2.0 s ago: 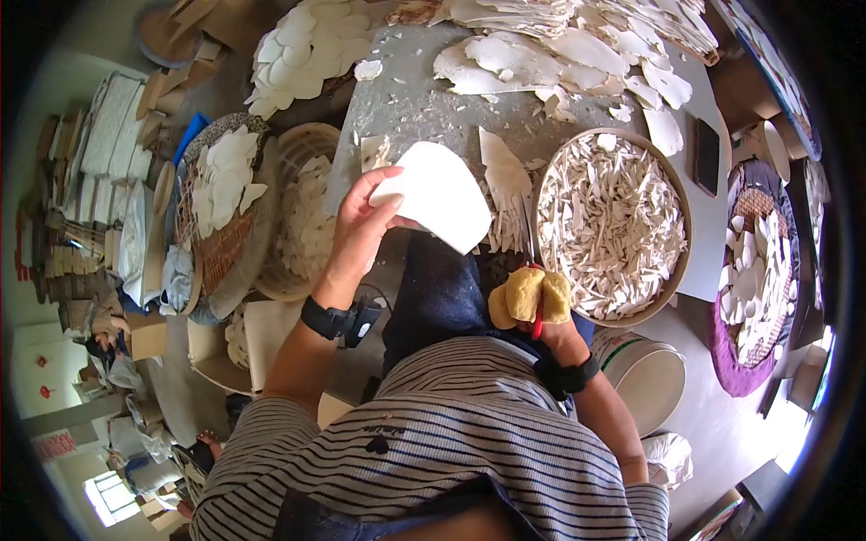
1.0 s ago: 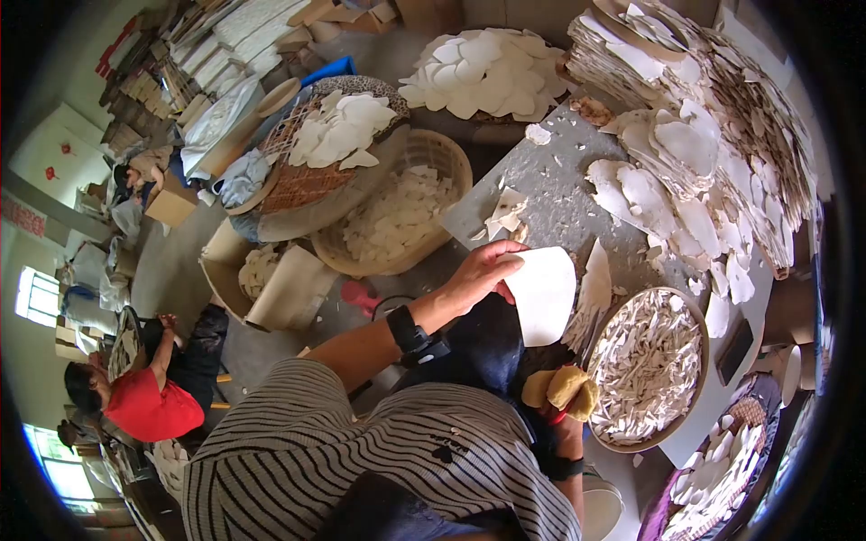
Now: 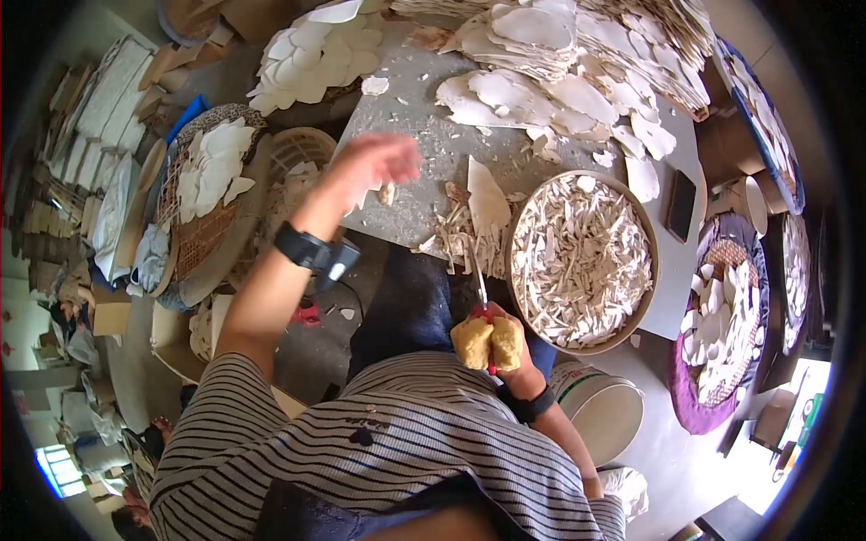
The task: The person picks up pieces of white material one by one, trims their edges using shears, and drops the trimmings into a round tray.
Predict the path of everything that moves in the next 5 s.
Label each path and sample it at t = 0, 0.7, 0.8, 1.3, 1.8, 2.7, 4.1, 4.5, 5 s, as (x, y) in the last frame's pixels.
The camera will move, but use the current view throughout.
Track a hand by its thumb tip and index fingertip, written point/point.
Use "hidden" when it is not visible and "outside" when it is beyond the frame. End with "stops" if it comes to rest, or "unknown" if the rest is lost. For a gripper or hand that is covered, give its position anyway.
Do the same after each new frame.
shears with padded red handles: (484, 314) (473, 322) (471, 321) (460, 329) (492, 336) (496, 331) (477, 320) (484, 335) (489, 320)
pointed white offcut: (486, 196) (408, 191) (359, 226) hidden hidden hidden hidden hidden hidden
left hand: (397, 141)/(408, 140) (391, 207)/(390, 203) (339, 238)/(343, 236) (203, 293)/(208, 284) (541, 161)/(553, 152) (484, 171)/(507, 165) (241, 286)/(247, 274) (479, 202)/(481, 174) (469, 121)/(457, 106)
right hand: (480, 326)/(474, 318) (477, 319)/(464, 327) (475, 324)/(459, 326) (458, 342)/(449, 330) (484, 345)/(482, 345) (487, 349)/(491, 349) (468, 348)/(466, 323) (488, 338)/(482, 339) (491, 332)/(484, 331)

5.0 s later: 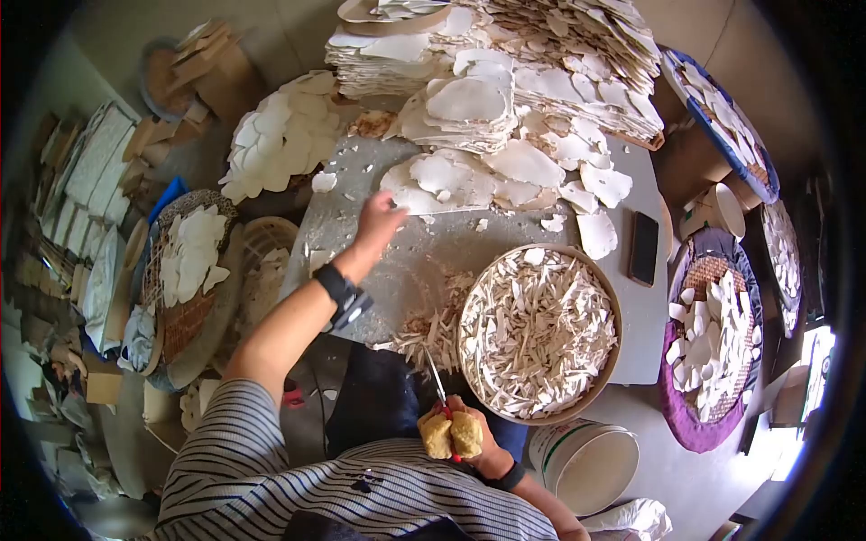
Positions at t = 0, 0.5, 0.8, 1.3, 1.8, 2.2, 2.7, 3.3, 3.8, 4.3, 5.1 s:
shears with padded red handles: (444, 406) (449, 402) (446, 404) (446, 401) (445, 404) (445, 405) (447, 400) (447, 397) (437, 382) (430, 377) (440, 373)
stack of white slices: (463, 108) (463, 108) (463, 108) (463, 108) (463, 108) (463, 108) (496, 97) (452, 172) (390, 260) (403, 255) (403, 255)
large rounded white slice: (465, 100) (465, 100) (465, 100) (465, 100) (465, 100) (465, 100) (493, 97) (438, 194) (370, 287) (381, 286) (392, 286)
left hand: (408, 215)/(398, 199) (428, 138)/(426, 140) (438, 115)/(438, 124) (444, 110)/(442, 117) (443, 114)/(442, 117) (446, 109)/(444, 114) (468, 101)/(469, 107) (394, 212)/(398, 218) (335, 305)/(328, 292) (371, 322)/(360, 260) (382, 320)/(372, 258)
right hand: (447, 417)/(440, 416) (442, 417)/(441, 411) (445, 410)/(444, 413) (439, 426)/(444, 411) (440, 421)/(437, 415) (439, 417)/(439, 412) (437, 421)/(444, 407) (449, 408)/(445, 405) (431, 406)/(425, 387) (431, 397)/(427, 406) (438, 392)/(436, 403)

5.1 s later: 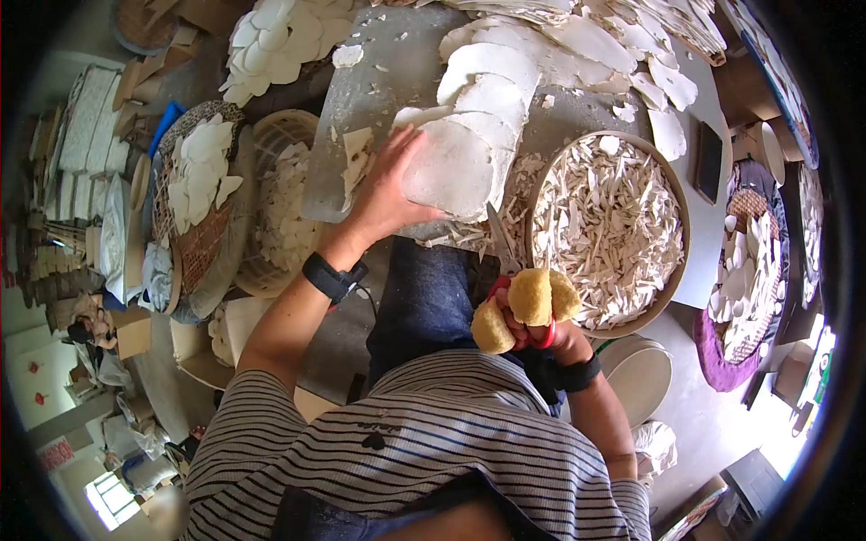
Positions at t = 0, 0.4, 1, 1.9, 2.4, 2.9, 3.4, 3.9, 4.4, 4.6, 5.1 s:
shears with padded red handles: (514, 277) (517, 279) (497, 288) (468, 246) (500, 314) (493, 309) (484, 300) (486, 294) (485, 293) (491, 294) (483, 282)
large rounded white slice: (448, 169) (447, 168) (446, 167) (440, 164) (407, 171) (457, 221) (462, 218) (468, 206) (456, 158) (451, 166) (460, 194)
left hand: (440, 211)/(425, 133) (438, 210)/(421, 134) (440, 210)/(423, 134) (428, 197)/(422, 144) (375, 178)/(381, 158) (431, 230)/(429, 198) (438, 238)/(440, 195) (445, 221)/(449, 181) (411, 153)/(427, 151) (410, 183)/(429, 173) (439, 214)/(411, 156)
right hand: (513, 302)/(507, 314) (516, 304)/(504, 307) (504, 349)/(491, 307) (458, 288)/(450, 263) (486, 365)/(490, 316) (475, 354)/(469, 324) (485, 315)/(466, 308) (477, 334)/(470, 298) (492, 299)/(474, 296) (502, 301)/(484, 291) (470, 308)/(458, 294)

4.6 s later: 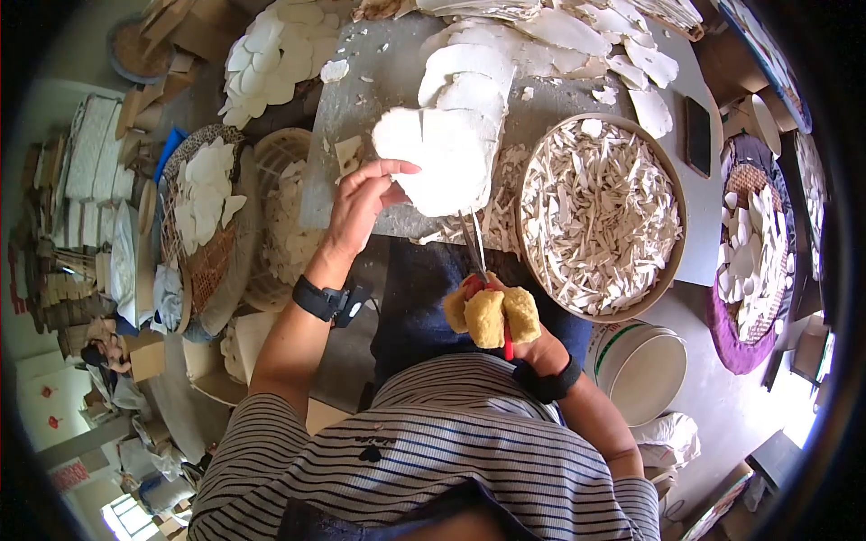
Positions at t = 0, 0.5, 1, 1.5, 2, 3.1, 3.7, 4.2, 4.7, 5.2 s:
shears with padded red handles: (484, 283) (476, 272) (471, 261) (462, 247) (470, 232) (497, 274) (509, 297) (497, 300) (489, 291) (463, 306)
large rounded white slice: (432, 160) (443, 186) (440, 171) (438, 168) (431, 157) (445, 261) (441, 280) (424, 247) (411, 243) (380, 232)
left hand: (394, 179)/(411, 168) (424, 206)/(394, 155) (419, 193)/(393, 147) (421, 186)/(401, 140) (421, 167)/(409, 139) (427, 283)/(424, 240) (416, 297)/(402, 255) (405, 262)/(381, 228) (389, 250)/(359, 210) (380, 243)/(329, 212)
right hand: (496, 289)/(477, 281) (465, 298)/(452, 286) (456, 319)/(451, 272) (441, 294)/(437, 260) (447, 285)/(444, 256) (478, 316)/(465, 291) (485, 343)/(473, 315) (492, 324)/(477, 299) (474, 332)/(473, 293) (459, 344)/(451, 309)

